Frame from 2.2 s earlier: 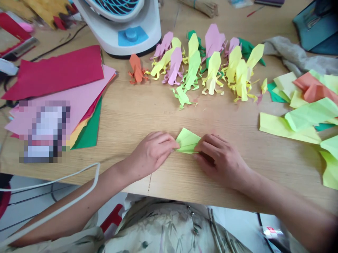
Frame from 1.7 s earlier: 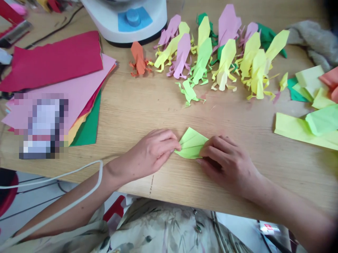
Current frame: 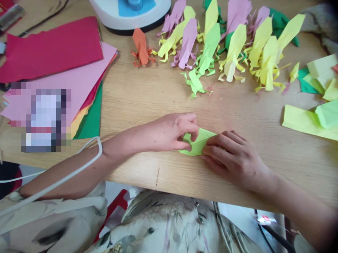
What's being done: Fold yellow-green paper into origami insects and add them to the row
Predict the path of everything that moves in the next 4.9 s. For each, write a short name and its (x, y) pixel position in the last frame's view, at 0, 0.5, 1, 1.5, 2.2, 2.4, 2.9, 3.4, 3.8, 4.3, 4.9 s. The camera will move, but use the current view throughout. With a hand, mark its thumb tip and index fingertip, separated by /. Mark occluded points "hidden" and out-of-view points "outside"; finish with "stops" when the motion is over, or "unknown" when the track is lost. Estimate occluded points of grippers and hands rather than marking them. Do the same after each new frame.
yellow-green folded origami paper: (198, 143) (196, 142) (193, 142) (193, 143) (194, 144) (194, 144) (194, 143) (202, 141) stops
left hand: (189, 144)/(193, 143) (183, 144)/(193, 144) (181, 145)/(195, 146) (180, 145)/(195, 147) (188, 149)/(193, 148) (187, 147)/(192, 148) (185, 147)/(193, 151) (193, 147)/(197, 146) (192, 147)/(206, 145) (191, 146)/(208, 141) (189, 165)/(204, 150)
right hand: (206, 156)/(204, 155) (206, 152)/(206, 154) (206, 146)/(206, 148) (205, 146)/(205, 147) (205, 145)/(205, 147) (205, 145)/(205, 147) (207, 144)/(203, 145) (211, 142)/(205, 145) (218, 145)/(216, 145) (217, 154)/(209, 155) (212, 173)/(202, 156)

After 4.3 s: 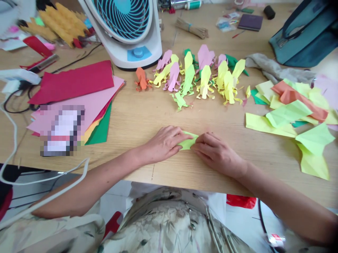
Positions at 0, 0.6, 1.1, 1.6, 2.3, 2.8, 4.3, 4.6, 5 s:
left hand: (179, 146)/(192, 141) (178, 161)/(189, 148) (180, 176)/(186, 150) (169, 174)/(180, 151) (168, 178)/(180, 151) (166, 176)/(175, 150) (172, 145)/(176, 145) (173, 143)/(177, 142) (185, 140)/(191, 126)
right hand: (198, 149)/(193, 151) (197, 166)/(188, 152) (196, 163)/(189, 153) (197, 164)/(191, 151) (191, 163)/(188, 144) (189, 167)/(190, 143) outside/(190, 205) (193, 140)/(196, 130) (189, 139)/(193, 137)

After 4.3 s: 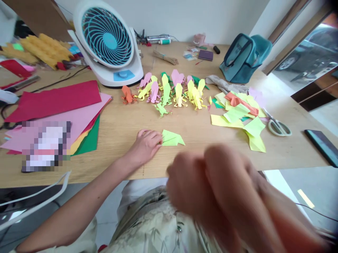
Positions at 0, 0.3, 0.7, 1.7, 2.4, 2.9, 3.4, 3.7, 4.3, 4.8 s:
yellow-green folded origami paper: (172, 138) (170, 141) (171, 133) (174, 140) (176, 142) (172, 145) (172, 148) (170, 147) (170, 146) (171, 144)
left hand: (159, 144)/(162, 144) (159, 143)/(163, 142) (168, 138)/(172, 127) (161, 136)/(166, 136) (166, 132)/(170, 128) (168, 148)/(170, 149) (169, 154)/(169, 155) (167, 154)/(165, 157) (168, 151)/(169, 150) (167, 148)/(168, 151)
right hand: (179, 194)/(171, 171) (174, 138)/(176, 131) (171, 137)/(175, 135) (178, 135)/(175, 132) (176, 134)/(176, 131) (185, 135)/(180, 133) (180, 154)/(178, 155) (179, 154)/(178, 158) (181, 153)/(180, 154) (184, 154)/(178, 156)

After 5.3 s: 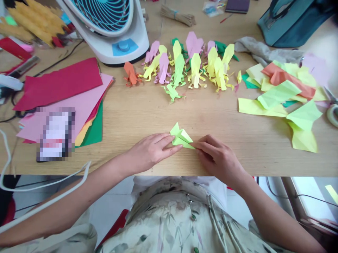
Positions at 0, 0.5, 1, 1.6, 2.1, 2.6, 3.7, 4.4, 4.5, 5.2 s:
yellow-green folded origami paper: (181, 138) (183, 137) (183, 137) (182, 137) (182, 137) (182, 136) (182, 137) (179, 135) (178, 135) (177, 116)
left hand: (166, 151)/(181, 147) (164, 149)/(181, 146) (165, 149)/(180, 145) (166, 153)/(184, 148) (178, 161)/(189, 147) (176, 163)/(183, 146) (174, 169)/(179, 143) (173, 166)/(179, 142) (173, 166)/(179, 142) (174, 122)/(167, 103)
right hand: (201, 150)/(192, 149) (204, 165)/(195, 153) (203, 165)/(195, 150) (200, 163)/(194, 151) (201, 163)/(193, 151) (197, 162)/(194, 149) (192, 164)/(190, 149) (190, 140)/(191, 139) (189, 141)/(188, 135) (181, 117)/(187, 117)

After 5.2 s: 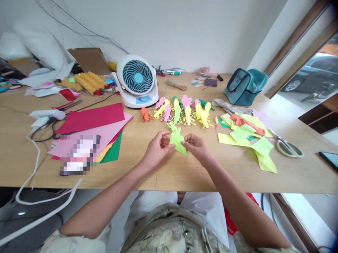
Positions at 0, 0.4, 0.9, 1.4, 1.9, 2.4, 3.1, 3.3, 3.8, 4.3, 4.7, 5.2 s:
yellow-green folded origami paper: (177, 141) (180, 132) (177, 134) (179, 134) (179, 135) (177, 134) (177, 136) (177, 136) (177, 139) (178, 138) stops
left hand: (175, 145)/(171, 134) (183, 133)/(179, 134) (180, 136)/(178, 137) (183, 139)/(180, 139) (183, 140)/(181, 141) (181, 137)/(178, 140) (181, 137)/(179, 138) (181, 136)/(179, 137) (182, 138)/(182, 138) (181, 136)/(175, 140) (178, 130)/(174, 140) (182, 137)/(180, 137)
right hand: (180, 141)/(184, 142) (181, 132)/(186, 133) (172, 146)/(180, 149) (173, 146)/(179, 151) (173, 146)/(178, 151) (174, 146)/(176, 155) (173, 151)/(176, 158) (174, 153)/(178, 159) (174, 149)/(177, 156) (173, 151)/(173, 156) (174, 149)/(175, 155) (173, 151)/(180, 156)

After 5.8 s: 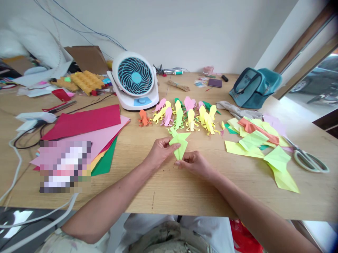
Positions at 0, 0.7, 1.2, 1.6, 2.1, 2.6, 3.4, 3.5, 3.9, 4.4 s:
yellow-green folded origami paper: (180, 143) (181, 141) (180, 139) (177, 140) (177, 142) (181, 152) (184, 149) (184, 149) (183, 151) (182, 151)
left hand: (183, 145)/(177, 149) (187, 155)/(182, 154) (187, 154)/(182, 154) (184, 149)/(178, 149) (181, 145)/(178, 146) (185, 153)/(184, 155) (187, 153)/(184, 153) (186, 152)/(183, 155) (185, 153)/(182, 153) (178, 147)/(180, 145)
right hand: (174, 164)/(181, 169) (177, 160)/(183, 167) (179, 158)/(184, 165) (177, 159)/(184, 165) (177, 160)/(187, 166) (187, 149)/(185, 137) (185, 148)/(189, 147) (186, 148)/(189, 147) (186, 148)/(186, 145) (184, 151)/(185, 146)

